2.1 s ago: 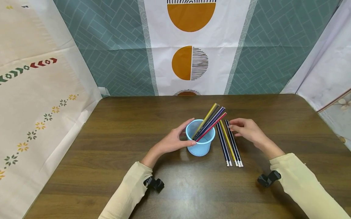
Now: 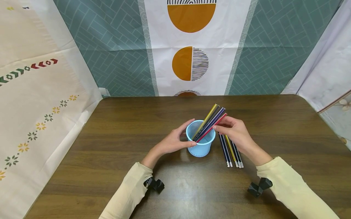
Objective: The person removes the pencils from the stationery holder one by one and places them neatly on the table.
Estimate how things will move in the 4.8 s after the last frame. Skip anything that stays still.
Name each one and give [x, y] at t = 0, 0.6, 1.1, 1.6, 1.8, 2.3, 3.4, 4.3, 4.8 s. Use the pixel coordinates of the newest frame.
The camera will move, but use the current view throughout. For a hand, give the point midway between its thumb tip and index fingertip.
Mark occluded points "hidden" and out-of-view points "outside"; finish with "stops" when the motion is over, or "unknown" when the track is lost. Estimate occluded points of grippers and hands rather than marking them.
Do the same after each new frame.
red pencil: [212, 128] [212, 129] [213, 127] [214, 128] [214, 127] [215, 128] [227, 115] [230, 121] [232, 124]
right hand: [212, 124] [212, 125] [214, 125] [216, 124] [216, 124] [216, 124] [231, 108] [231, 110] [230, 113]

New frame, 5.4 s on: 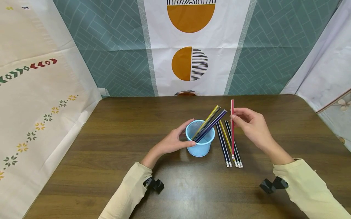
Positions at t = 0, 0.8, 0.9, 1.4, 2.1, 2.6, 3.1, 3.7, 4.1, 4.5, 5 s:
red pencil: hidden [236, 135] [236, 135] [239, 138] [241, 144] [241, 144] [242, 143] [240, 148] stops
right hand: [230, 114] [233, 116] [234, 116] [235, 120] [235, 127] [235, 129] [236, 129] [236, 129] [237, 129] [237, 125] [228, 124]

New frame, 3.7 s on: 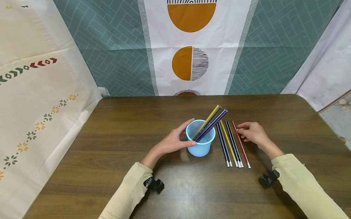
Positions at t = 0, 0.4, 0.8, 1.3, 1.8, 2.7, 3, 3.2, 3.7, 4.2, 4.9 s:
purple pencil: [211, 127] [211, 127] [211, 127] [211, 127] [211, 127] [211, 127] [211, 127] [212, 126] [214, 126] [217, 124] [224, 117]
right hand: [236, 129] [237, 129] [237, 125] [228, 124] [219, 123] [211, 124] [212, 123] [213, 123] [216, 124] [221, 121] [230, 111]

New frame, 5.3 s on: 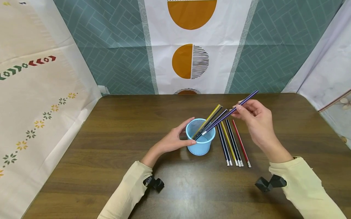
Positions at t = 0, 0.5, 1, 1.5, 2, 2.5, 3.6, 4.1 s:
purple pencil: [230, 113] [236, 112] [237, 117] [241, 121] [243, 126] [246, 131] [249, 141] [248, 143]
right hand: [236, 106] [240, 103] [237, 107] [240, 108] [240, 111] [240, 116] [242, 127] [240, 130]

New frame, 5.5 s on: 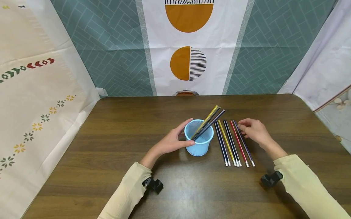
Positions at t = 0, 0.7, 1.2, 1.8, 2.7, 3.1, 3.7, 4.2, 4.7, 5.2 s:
navy pencil with white stripes: [208, 126] [208, 126] [208, 126] [209, 127] [209, 126] [213, 125] [218, 119] [224, 116] [228, 114] [231, 115]
right hand: [238, 125] [226, 122] [218, 122] [209, 125] [208, 125] [213, 122] [219, 116] [223, 112] [229, 109] [231, 107]

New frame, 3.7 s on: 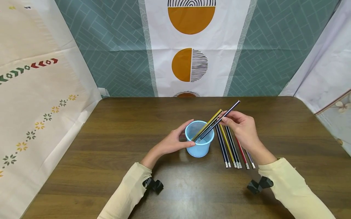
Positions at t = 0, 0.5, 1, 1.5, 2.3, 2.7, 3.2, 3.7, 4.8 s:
navy pencil with white stripes: [219, 120] [224, 117] [229, 115] [232, 116] [235, 129] [237, 131] [244, 133] [248, 136] [251, 143]
right hand: [220, 117] [224, 113] [230, 110] [232, 108] [231, 115] [232, 117] [238, 120] [241, 123] [244, 130]

